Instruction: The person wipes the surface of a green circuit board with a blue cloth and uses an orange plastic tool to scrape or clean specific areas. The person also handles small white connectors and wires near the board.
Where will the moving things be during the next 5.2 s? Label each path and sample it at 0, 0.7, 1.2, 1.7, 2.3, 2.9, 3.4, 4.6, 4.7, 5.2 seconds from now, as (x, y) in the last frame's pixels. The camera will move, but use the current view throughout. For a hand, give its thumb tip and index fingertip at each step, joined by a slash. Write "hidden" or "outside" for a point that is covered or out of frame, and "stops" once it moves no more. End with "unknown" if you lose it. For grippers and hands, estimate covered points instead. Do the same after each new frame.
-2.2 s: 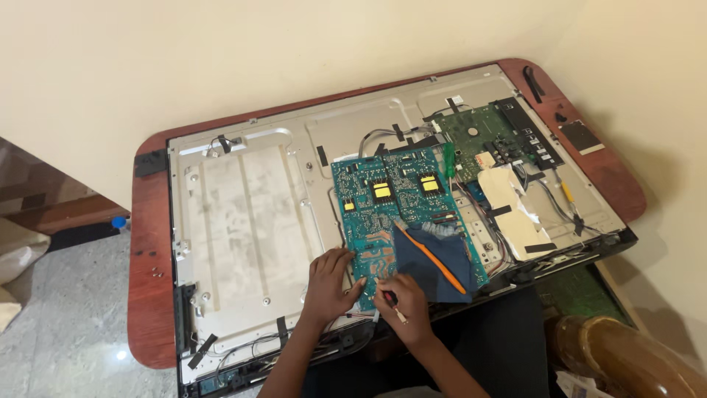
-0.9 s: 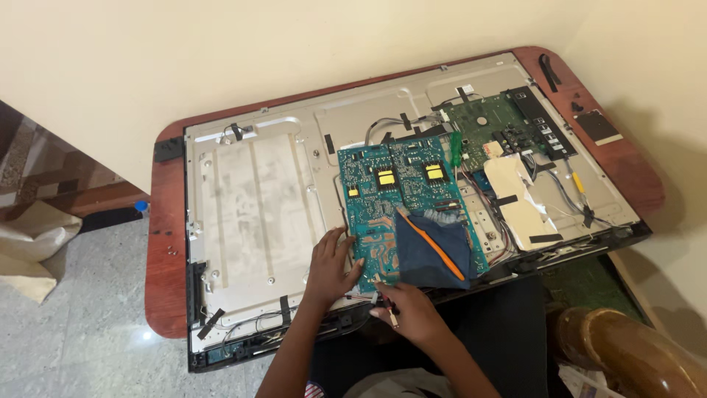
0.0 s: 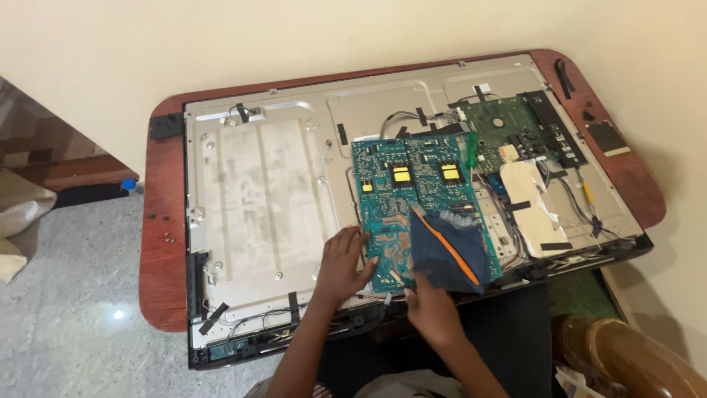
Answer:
thin metal scraper with red grip: (408, 289) (418, 261) (407, 260) (414, 262) (412, 266) (393, 283) (406, 287) (409, 327) (404, 331) hidden
left hand: (374, 259)/(365, 233) (373, 255)/(361, 226) (374, 255)/(361, 227) (372, 253)/(362, 226) (371, 254)/(363, 227) (371, 256)/(363, 232) (370, 255)/(363, 232) (398, 305)/(399, 318) (398, 311)/(390, 318) (383, 383)/(371, 379)
right hand: (407, 291)/(406, 280) (413, 261)/(422, 265) (407, 263)/(418, 266) (412, 262)/(425, 266) (410, 268)/(423, 270) (394, 282)/(400, 288) (406, 292)/(399, 275) (421, 332)/(405, 328) (411, 336)/(398, 329) (402, 377)/(393, 376)

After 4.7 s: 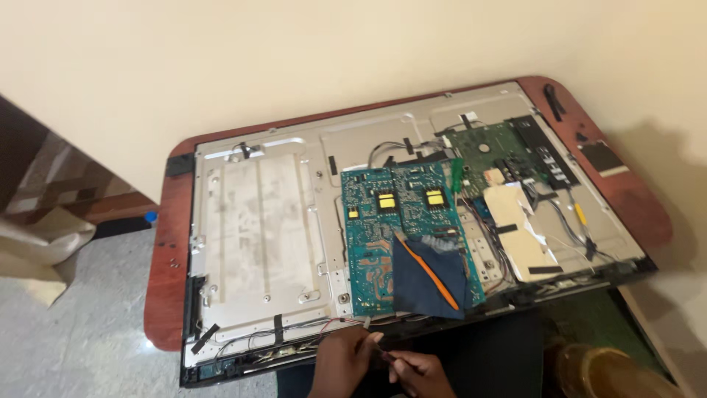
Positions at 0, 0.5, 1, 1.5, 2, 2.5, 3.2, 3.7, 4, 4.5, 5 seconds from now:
thin metal scraper with red grip: (388, 357) hidden hidden hidden hidden hidden (389, 307) (385, 306) (382, 314) (383, 322) (378, 319)
left hand: (376, 335)/(370, 343) outside outside outside (380, 382)/(367, 387) (353, 244)/(359, 259) (349, 288)/(342, 297) (359, 285)/(354, 275) (366, 312)/(370, 294) (378, 319)/(376, 302) (378, 325)/(377, 305)
right hand: (398, 363)/(387, 356) outside outside outside outside (461, 284)/(458, 276) (394, 326)/(388, 303) (386, 326)/(383, 297) (379, 315)/(381, 309) (385, 312)/(385, 310) (379, 342)/(379, 311)

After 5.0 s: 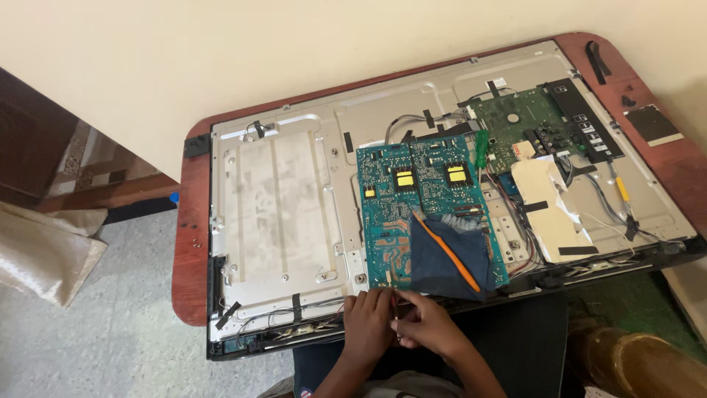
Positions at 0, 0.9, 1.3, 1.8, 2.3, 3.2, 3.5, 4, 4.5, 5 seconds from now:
right hand: (395, 326)/(395, 295) (393, 343)/(392, 304) (385, 335)/(398, 296) (393, 343)/(393, 315) (394, 333)/(394, 310) (406, 335)/(397, 305) (408, 337)/(395, 306) (404, 339)/(394, 307) (402, 336)/(398, 308) (404, 341)/(400, 319)

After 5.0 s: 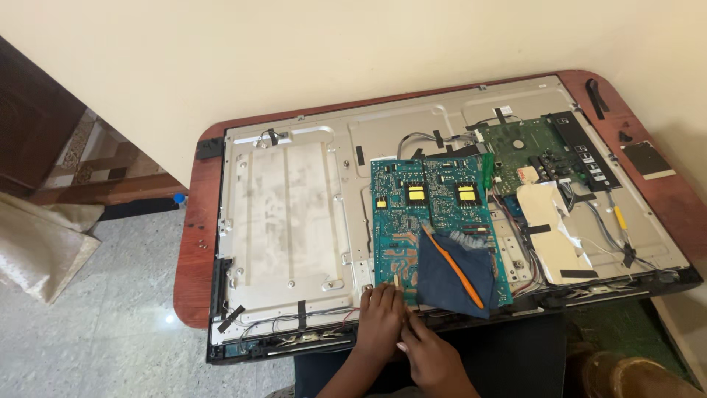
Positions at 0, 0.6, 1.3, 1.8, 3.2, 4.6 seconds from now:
left hand: (400, 308)/(398, 288) (398, 309)/(396, 286) (398, 315)/(396, 293) (400, 322)/(396, 299) (357, 302)/(355, 286) (380, 310)/(365, 265)
right hand: (406, 350)/(402, 328) (406, 347)/(401, 316) (402, 351)/(401, 325) (405, 358)/(403, 329) (354, 284)/(356, 274) (384, 301)/(390, 298)

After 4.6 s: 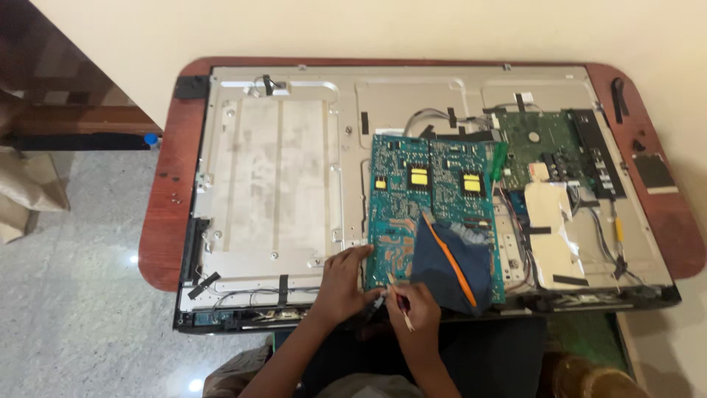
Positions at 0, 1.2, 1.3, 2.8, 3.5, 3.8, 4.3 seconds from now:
thin metal scraper with red grip: (400, 302) (435, 281) (433, 273) (419, 290) (386, 303) (390, 305) (398, 300)
right hand: (388, 288)/(394, 285) (414, 276)/(417, 272) (413, 271)/(416, 268) (395, 279)/(401, 280) (373, 285)/(384, 292) (378, 287)/(387, 292) (385, 283)/(396, 289)

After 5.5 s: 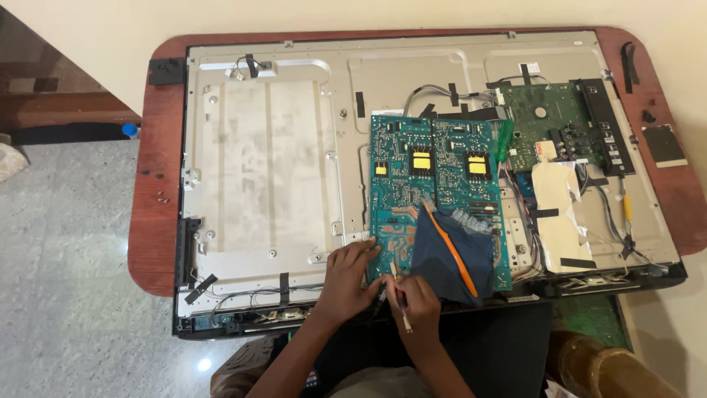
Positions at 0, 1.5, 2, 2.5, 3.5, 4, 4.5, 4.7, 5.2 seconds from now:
thin metal scraper with red grip: (400, 296) (406, 293) (400, 284) (404, 296) (397, 266) (454, 314) outside outside outside
left hand: (381, 281)/(378, 247) (383, 280)/(378, 248) (380, 283)/(379, 249) (382, 284)/(380, 251) (381, 287)/(377, 253) (405, 319)/(409, 299) outside/(482, 396) outside outside
right hand: (386, 278)/(398, 287) (392, 276)/(402, 282) (388, 271)/(398, 278) (391, 271)/(400, 279) (387, 254)/(396, 259) (450, 304)/(451, 284) outside/(526, 379) outside outside

